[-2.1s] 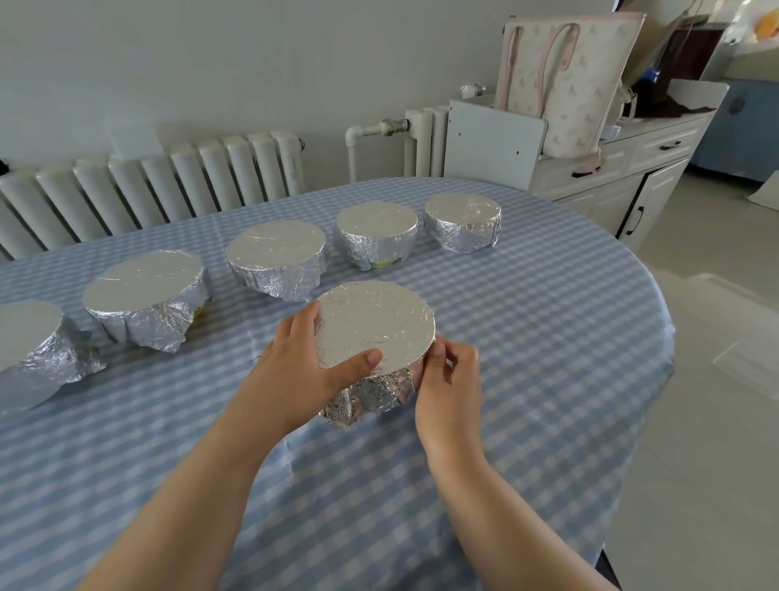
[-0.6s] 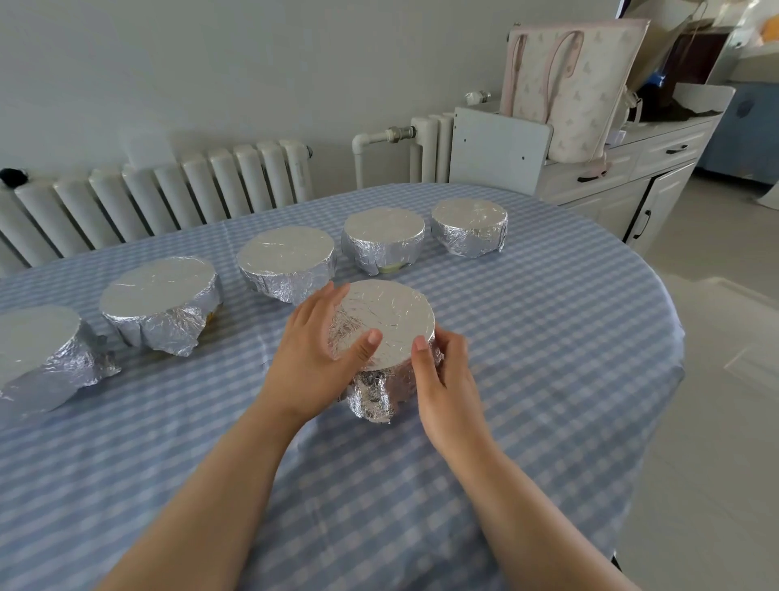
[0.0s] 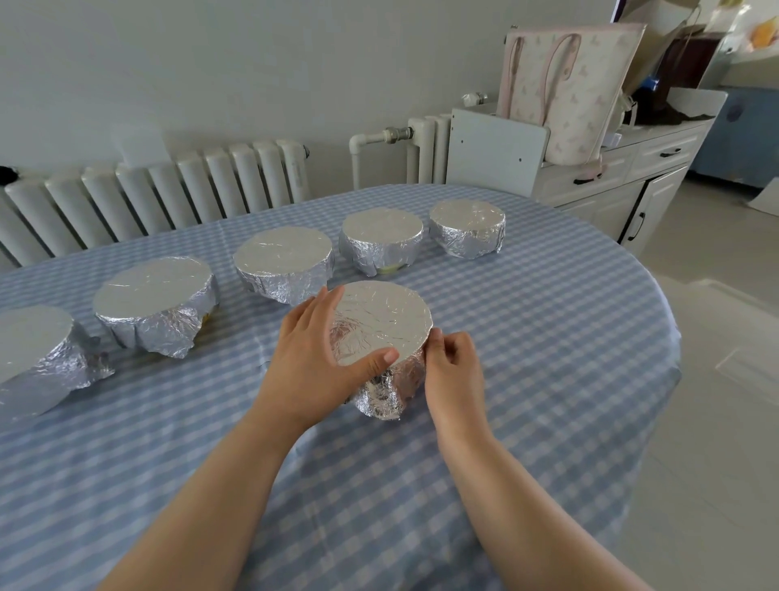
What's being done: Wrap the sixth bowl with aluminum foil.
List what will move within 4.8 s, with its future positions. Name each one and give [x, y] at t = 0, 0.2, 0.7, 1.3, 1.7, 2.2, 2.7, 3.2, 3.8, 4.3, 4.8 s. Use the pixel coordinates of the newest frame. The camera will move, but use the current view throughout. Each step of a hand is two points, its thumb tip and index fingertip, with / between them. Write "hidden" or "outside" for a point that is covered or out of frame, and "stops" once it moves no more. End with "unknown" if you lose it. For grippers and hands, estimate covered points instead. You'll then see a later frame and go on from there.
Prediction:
left hand: [395, 353]/[338, 281] [398, 356]/[338, 281] [399, 358]/[341, 281] [364, 335]/[329, 290] [377, 344]/[331, 296] [375, 346]/[331, 295] [378, 349]/[336, 296] [381, 339]/[328, 293] [378, 336]/[344, 296] [387, 341]/[336, 292] [388, 340]/[335, 291]
right hand: [434, 326]/[429, 351] [435, 326]/[427, 346] [446, 338]/[427, 328] [418, 315]/[407, 324] [415, 347]/[421, 344] [430, 337]/[424, 341] [429, 374]/[423, 345] [420, 355]/[426, 338] [435, 350]/[422, 329] [432, 327]/[416, 324] [433, 328]/[431, 319]

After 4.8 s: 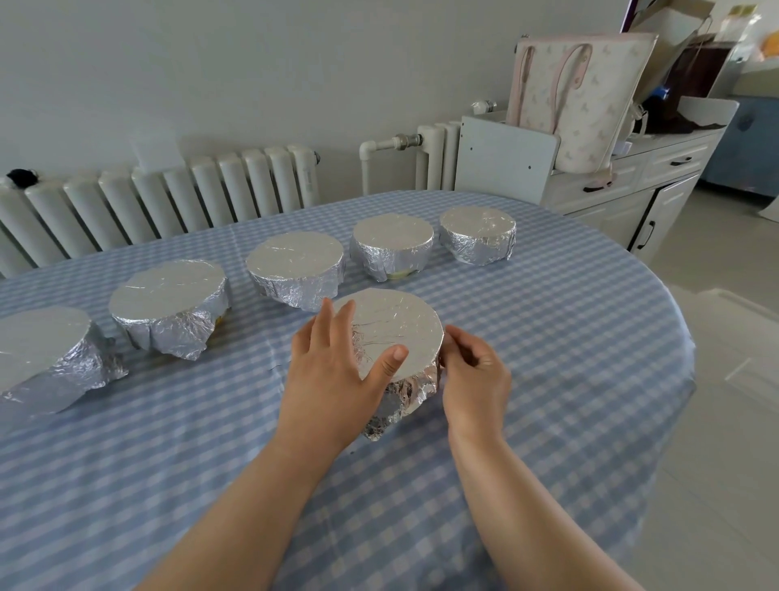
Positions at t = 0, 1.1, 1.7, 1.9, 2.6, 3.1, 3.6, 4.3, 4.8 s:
left hand: [402, 345]/[348, 296] [338, 310]/[305, 291] [335, 315]/[323, 295] [334, 315]/[326, 297] [335, 313]/[324, 294] [350, 319]/[341, 316] [351, 326]/[325, 307] [351, 325]/[325, 305] [338, 316]/[335, 322]
right hand: [445, 335]/[442, 325] [431, 335]/[413, 335] [446, 345]/[434, 361] [439, 343]/[429, 358] [441, 366]/[433, 338] [446, 340]/[437, 345] [454, 349]/[440, 354] [441, 377]/[438, 350] [471, 369]/[446, 347]

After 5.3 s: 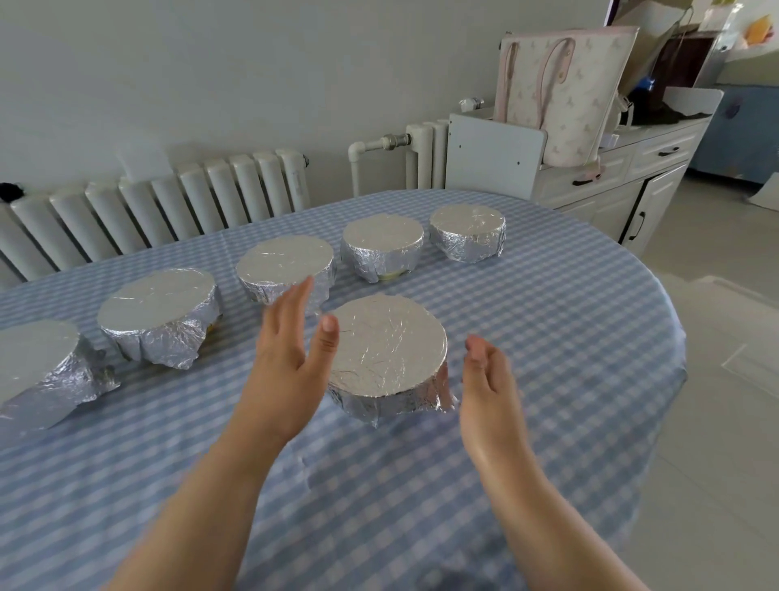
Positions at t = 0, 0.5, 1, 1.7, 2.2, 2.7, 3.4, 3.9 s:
left hand: [329, 314]/[310, 272] [356, 331]/[333, 306] [349, 326]/[329, 309] [348, 331]/[329, 307] [351, 330]/[326, 304] [351, 333]/[324, 304] [354, 333]/[329, 305] [326, 317]/[320, 312]
right hand: [472, 345]/[454, 346] [448, 338]/[431, 342] [439, 366]/[430, 336] [437, 356]/[435, 348] [444, 357]/[435, 349] [459, 350]/[435, 368] [422, 356]/[436, 321] [426, 351]/[413, 369]

